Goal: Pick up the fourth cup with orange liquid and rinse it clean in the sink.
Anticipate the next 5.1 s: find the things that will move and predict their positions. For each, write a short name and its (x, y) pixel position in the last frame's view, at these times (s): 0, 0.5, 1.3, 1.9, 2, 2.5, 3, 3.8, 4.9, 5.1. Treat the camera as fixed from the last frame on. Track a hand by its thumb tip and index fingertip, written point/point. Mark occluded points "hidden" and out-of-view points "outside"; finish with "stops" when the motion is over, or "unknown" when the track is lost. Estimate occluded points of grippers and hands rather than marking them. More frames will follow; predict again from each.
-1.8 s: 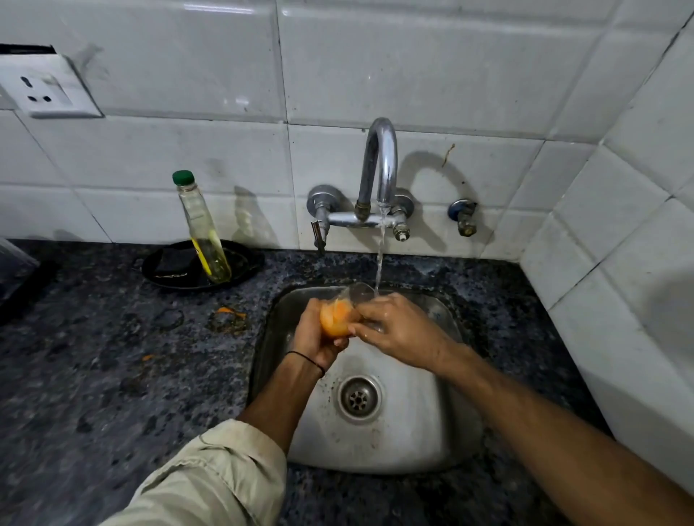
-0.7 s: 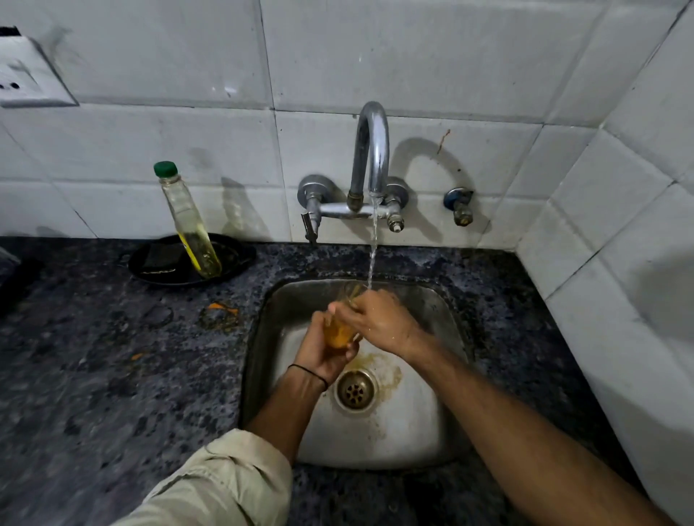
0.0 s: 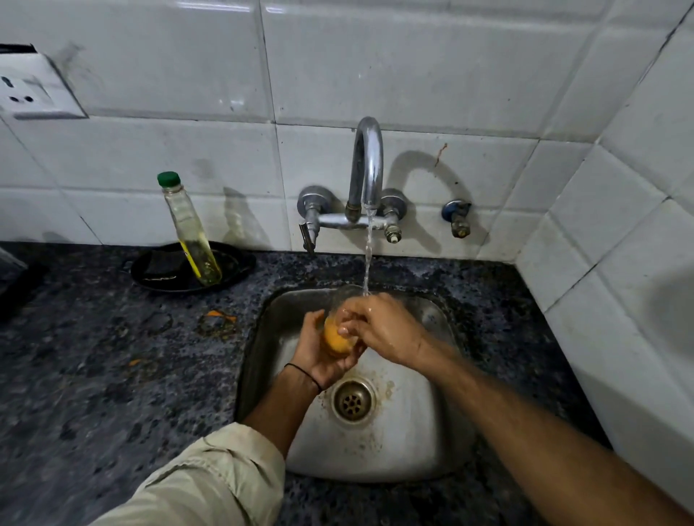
clear drinking glass: (343, 321) (351, 323) (357, 318) (350, 326) (346, 339) (351, 316) (350, 319) (345, 307) (347, 332) (351, 326)
left hand: (334, 311)/(359, 320) (336, 312)/(361, 320) (337, 296)/(345, 300) (333, 305)/(345, 313) (341, 319)/(365, 336) (345, 313)/(367, 326) (338, 311)/(359, 316) (328, 291)/(341, 298) (333, 300)/(341, 308) (341, 299)/(350, 308)
right hand: (341, 326)/(334, 327) (350, 333)/(345, 337) (342, 345)/(332, 310) (354, 294)/(344, 317) (336, 304)/(340, 330) (348, 330)/(352, 336) (353, 337)/(348, 332) (328, 322)/(322, 326) (371, 365)/(331, 339) (374, 348)/(353, 336)

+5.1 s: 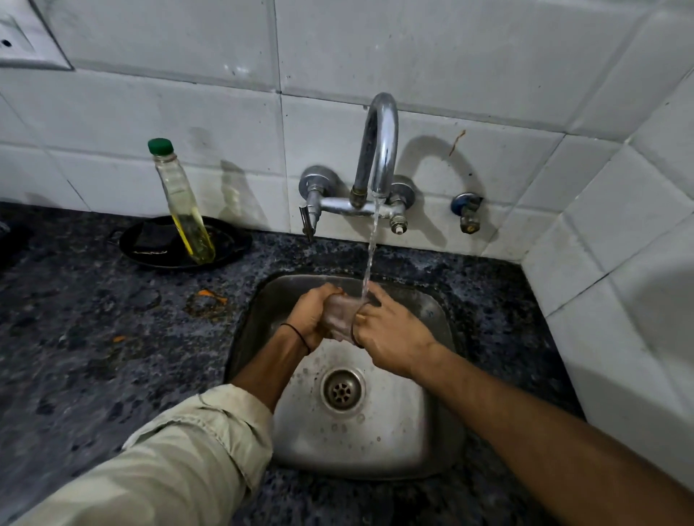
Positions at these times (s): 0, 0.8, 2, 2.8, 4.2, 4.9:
clear drinking glass: (347, 318) (339, 325) (344, 317) (336, 318) (339, 320) (337, 297)
left hand: (338, 289)/(347, 299) (337, 295)/(341, 306) (334, 281)/(336, 291) (318, 305)/(342, 308) (325, 305)/(345, 313) (315, 265)/(314, 263)
right hand: (369, 343)/(349, 329) (367, 353)/(337, 335) (336, 360)/(322, 317) (315, 302)/(328, 330) (336, 336)/(328, 331) (336, 316)/(329, 306)

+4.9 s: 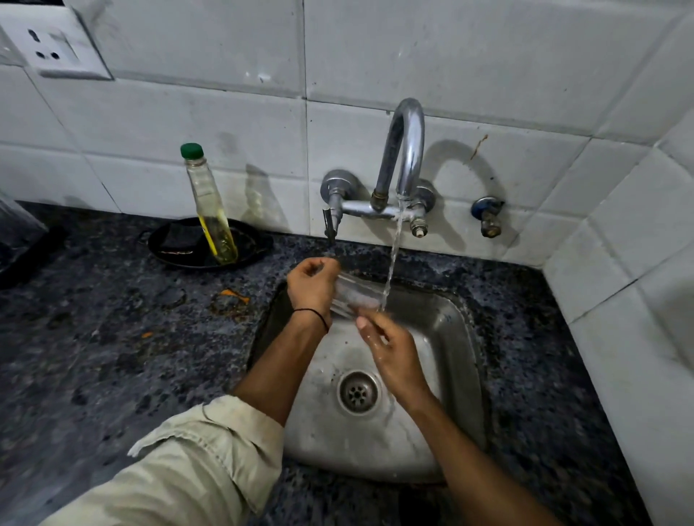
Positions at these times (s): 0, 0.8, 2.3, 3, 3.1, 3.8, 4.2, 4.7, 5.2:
clear drinking glass: (358, 298) (374, 340) (362, 318) (358, 321) (356, 323) (352, 315) (367, 322) (364, 328) (364, 320)
left hand: (336, 266)/(335, 265) (385, 305)/(403, 341) (349, 300)/(370, 310) (349, 305)/(368, 315) (349, 302)/(363, 309) (339, 299)/(356, 306) (355, 302)/(366, 308) (360, 297)/(365, 310) (354, 290)/(356, 301)
right hand: (357, 317)/(350, 306) (381, 301)/(381, 317) (362, 336)/(347, 330) (370, 340)/(347, 330) (357, 343)/(341, 327) (375, 312)/(361, 316) (367, 303)/(361, 301) (376, 350)/(349, 329) (368, 349)/(348, 311)

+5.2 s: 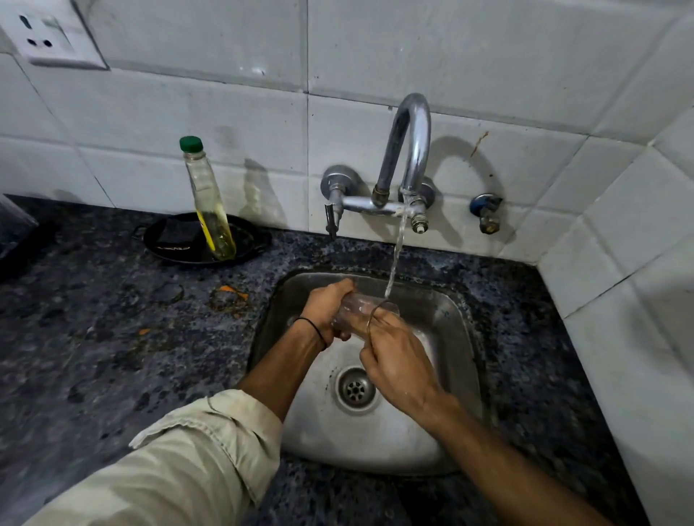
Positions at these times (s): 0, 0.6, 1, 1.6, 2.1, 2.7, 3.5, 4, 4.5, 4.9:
clear drinking glass: (365, 316) (358, 302) (359, 315) (354, 316) (371, 348) (360, 319) (365, 318) (368, 337) (360, 312) (378, 316)
left hand: (355, 286)/(357, 296) (340, 289)/(350, 293) (342, 297)/(349, 300) (340, 304)/(351, 312) (370, 328)/(373, 347) (341, 314)/(353, 318) (344, 312)/(353, 313) (358, 324)/(369, 327) (347, 310)/(364, 310) (350, 288)/(355, 295)
right hand: (370, 344)/(349, 307) (368, 311)/(360, 303) (362, 290)/(349, 303) (339, 313)/(341, 330) (365, 330)/(347, 325) (378, 315)/(378, 325) (374, 326)/(360, 340) (382, 327)/(354, 313) (375, 313)/(371, 310) (375, 283)/(366, 300)

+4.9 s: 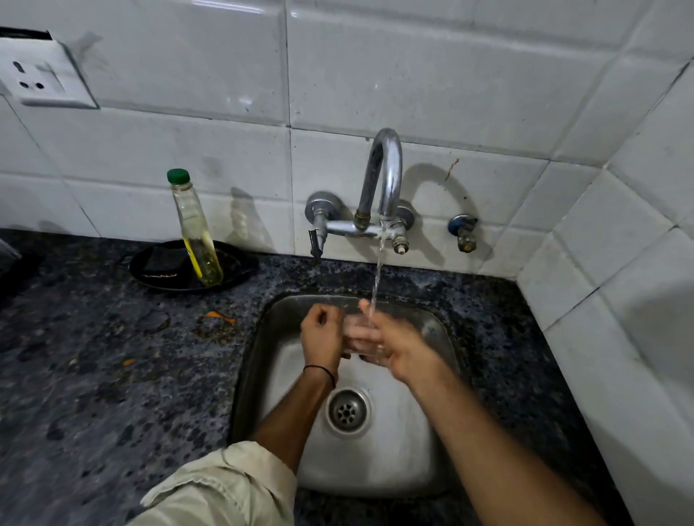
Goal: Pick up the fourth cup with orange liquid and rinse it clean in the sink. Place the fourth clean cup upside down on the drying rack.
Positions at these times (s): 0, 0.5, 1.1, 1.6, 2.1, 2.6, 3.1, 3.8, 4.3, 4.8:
clear drinking glass: (363, 336) (358, 354) (341, 354) (348, 344) (363, 313) (359, 294) (338, 303) (337, 346) (210, 342) outside
left hand: (336, 310)/(340, 317) (375, 329)/(370, 334) (333, 332)/(353, 337) (336, 329)/(362, 330) (335, 268)/(321, 252) (326, 255)/(315, 246) (360, 322)/(337, 288) (359, 368)/(337, 314) (130, 343)/(143, 335) outside
right hand: (359, 304)/(351, 321) (358, 332)/(340, 342) (342, 350)/(332, 352) (347, 354)/(332, 345) (362, 329)/(361, 333) (359, 286)/(360, 296) (363, 307)/(348, 317) (302, 384)/(326, 341) (186, 361)/(207, 358) outside

